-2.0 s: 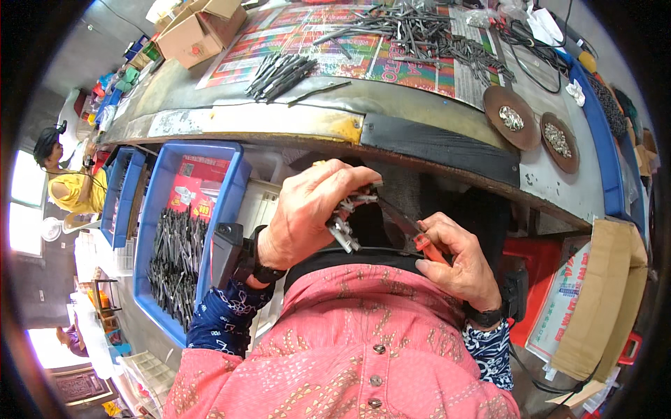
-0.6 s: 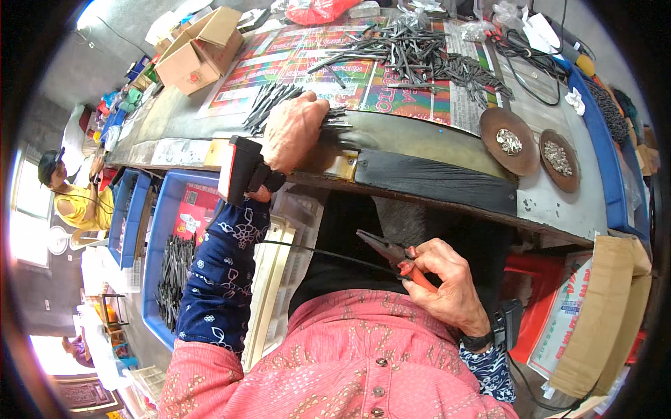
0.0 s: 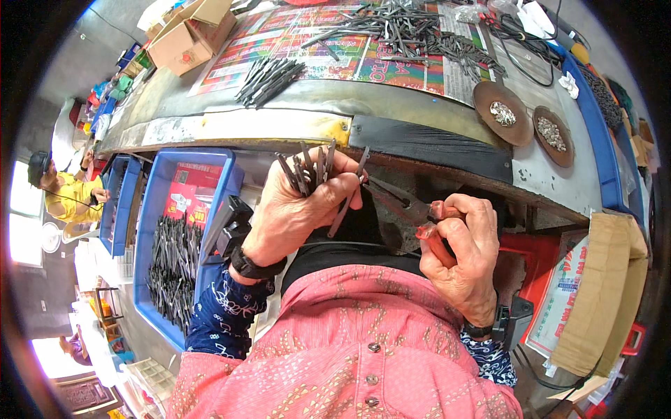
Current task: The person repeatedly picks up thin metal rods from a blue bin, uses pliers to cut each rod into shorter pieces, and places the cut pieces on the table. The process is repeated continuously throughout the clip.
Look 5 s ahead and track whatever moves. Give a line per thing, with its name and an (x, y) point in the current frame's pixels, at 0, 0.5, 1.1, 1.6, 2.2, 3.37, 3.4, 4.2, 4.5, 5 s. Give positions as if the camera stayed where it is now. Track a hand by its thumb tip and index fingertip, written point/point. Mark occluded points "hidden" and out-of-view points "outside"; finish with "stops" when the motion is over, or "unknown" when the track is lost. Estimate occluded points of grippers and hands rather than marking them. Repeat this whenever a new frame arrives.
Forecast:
red-handled pliers: (421, 216) (412, 228) (401, 255) (413, 218) (403, 221) (411, 219) (411, 219) (414, 205) (421, 198) (416, 216)
bundle of thin dark metal rods: (311, 178) (299, 195) (318, 269) (237, 223) (177, 234) hidden hidden hidden hidden hidden
bundle of thin dark metal rods: hidden hidden hidden hidden hidden hidden hidden (316, 86) (342, 163) (342, 205)
left hand: (351, 174)/(357, 171) (335, 195)/(344, 189) (337, 239)/(351, 220) (233, 229)/(232, 217) (186, 223)/(170, 223) (291, 80)/(288, 73) (292, 79)/(289, 73) (319, 89)/(317, 84) (341, 141)/(347, 140) (339, 178)/(346, 176)
right hand: (424, 237)/(434, 224) (420, 249)/(430, 238) (411, 289)/(409, 273) (421, 251)/(419, 238) (408, 248)/(406, 236) (413, 245)/(416, 230) (413, 245)/(416, 230) (421, 232)/(424, 218) (425, 221)/(435, 208) (424, 240)/(433, 225)

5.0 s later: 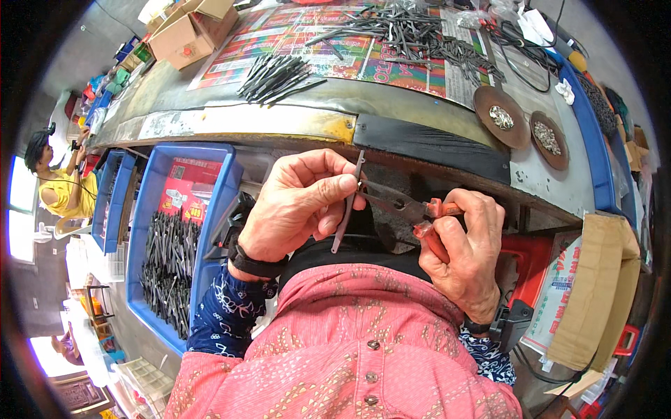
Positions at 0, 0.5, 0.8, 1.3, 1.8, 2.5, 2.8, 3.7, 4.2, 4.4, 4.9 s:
red-handled pliers: (418, 214) (413, 242) (412, 222) (411, 217) (407, 213) (423, 214) (420, 217) (406, 226) (403, 224) (401, 222) (417, 204)
bundle of thin dark metal rods: (348, 201) (362, 209) (355, 170) (297, 88) (301, 83) (321, 175) (319, 182) (313, 140) (290, 88) (294, 86) (313, 137)
left hand: (347, 174)/(353, 172) (354, 218)/(372, 207) (351, 180)/(355, 166) (304, 95)/(302, 84) (305, 85)/(303, 80) (351, 174)/(359, 169) (352, 181)/(357, 180) (320, 134)/(323, 125) (285, 88)/(290, 77) (286, 87)/(288, 81) (339, 133)/(339, 135)
right hand: (426, 238)/(435, 223) (419, 272)/(417, 256) (416, 254)/(419, 235) (417, 243)/(421, 227) (414, 237)/(418, 220) (425, 235)/(436, 219) (426, 237)/(437, 225) (412, 255)/(413, 239) (411, 246)/(413, 232) (407, 245)/(409, 231) (426, 230)/(432, 215)

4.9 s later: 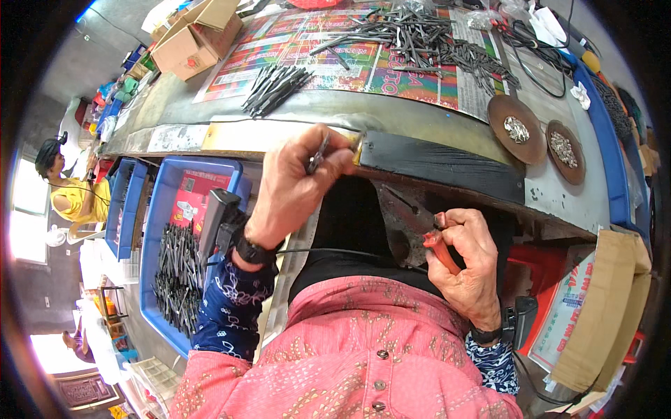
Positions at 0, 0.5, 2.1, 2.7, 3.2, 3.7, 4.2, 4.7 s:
red-handled pliers: (427, 225) (427, 241) (417, 238) (412, 236) (419, 230) (428, 233) (422, 248) (412, 253)
bundle of thin dark metal rods: (318, 157) (312, 207) (279, 89) (298, 97) (291, 100) (319, 196) (321, 218) (348, 237)
left hand: (345, 153)/(345, 155) (349, 206)/(360, 203) (277, 89)/(278, 76) (294, 100)/(295, 92) (314, 108)/(307, 94) (354, 193)/(362, 187) (360, 225)/(360, 215) (351, 227)/(375, 207)
right hand: (435, 251)/(441, 238) (431, 264)/(441, 247) (421, 260)/(426, 246) (417, 260)/(423, 247) (426, 256)/(432, 243) (434, 255)/(444, 242) (430, 266)/(439, 257) (415, 284)/(419, 268)

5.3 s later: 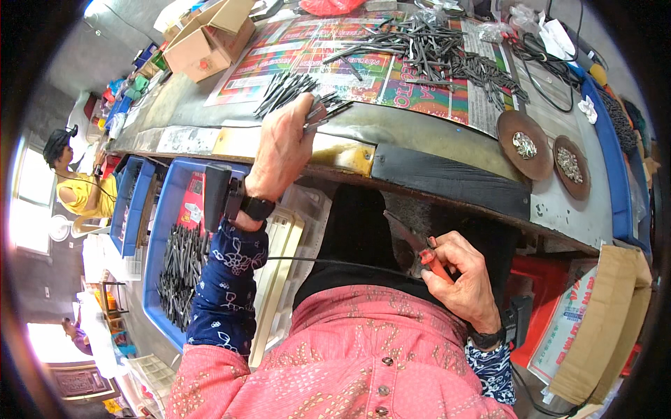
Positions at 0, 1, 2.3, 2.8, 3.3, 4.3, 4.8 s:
red-handled pliers: (423, 250) (427, 244) (421, 281) (424, 255) (419, 249) (430, 241) (432, 249)
bundle of thin dark metal rods: (313, 117) (324, 124) (325, 269) (330, 184) (322, 113) (328, 148) (317, 208)
left hand: (315, 118)/(316, 111) (336, 124)/(331, 116) (370, 260)/(366, 249) (334, 172)/(339, 161) (317, 117)/(324, 103) (352, 148)/(352, 143) (363, 213)/(369, 208)
right hand: (427, 275)/(430, 261) (433, 268)/(436, 255) (426, 309)/(426, 295) (425, 284)/(427, 267) (424, 275)/(426, 261) (435, 265)/(440, 252) (439, 269)/(449, 258)

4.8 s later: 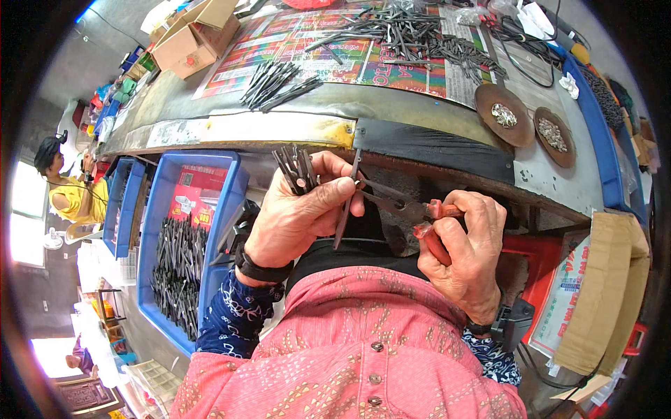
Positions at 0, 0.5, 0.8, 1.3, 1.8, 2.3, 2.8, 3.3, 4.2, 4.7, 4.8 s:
red-handled pliers: (418, 215) (416, 224) (409, 241) (409, 226) (403, 224) (401, 223) (400, 225) (404, 222) (416, 222) (407, 247) (406, 251)
bundle of thin dark metal rods: (301, 176) (303, 187) (315, 228) (321, 176) (292, 101) (305, 95) (310, 105) (302, 105) (303, 186) (317, 241) (323, 251)
left hand: (346, 177)/(352, 174) (349, 194)/(351, 188) (351, 214)/(354, 202) (318, 162)/(329, 147) (290, 103)/(293, 90) (292, 98)/(298, 89) (296, 102)/(302, 97) (308, 105)/(313, 92) (342, 193)/(350, 185) (351, 226)/(354, 215) (347, 238)/(360, 217)
right hand: (427, 235)/(436, 222) (423, 244)/(433, 233) (416, 267)/(415, 255) (414, 255)/(416, 237) (411, 246)/(414, 234) (413, 244)/(413, 231) (411, 246)/(412, 234) (412, 243)/(413, 229) (431, 241)/(440, 232) (417, 272)/(408, 258) (416, 278)/(408, 267)

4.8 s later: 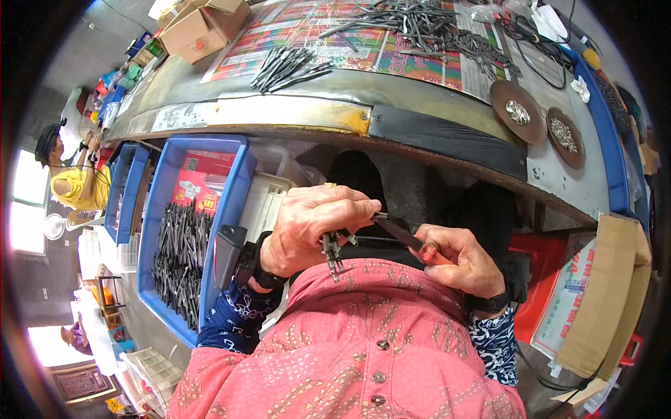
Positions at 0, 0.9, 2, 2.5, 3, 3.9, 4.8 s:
red-handled pliers: (417, 244) (416, 213) (425, 200) (429, 203) (427, 206) (425, 223) (398, 224)
bundle of thin dark metal rods: (333, 241) (308, 72) (311, 88) (325, 153) (324, 164) (364, 210) (153, 220)
left hand: (358, 228)/(373, 207) (299, 80)/(304, 64) (341, 92)/(347, 92) (361, 152)/(368, 151) (363, 170)/(368, 167) (353, 213)/(369, 186) (164, 205)/(151, 210)
right hand: (426, 273)/(418, 261) (425, 237)/(425, 224) (434, 224)/(439, 209) (437, 223)/(444, 209) (440, 224)/(451, 217) (436, 258)/(435, 238) (407, 255)/(405, 241)

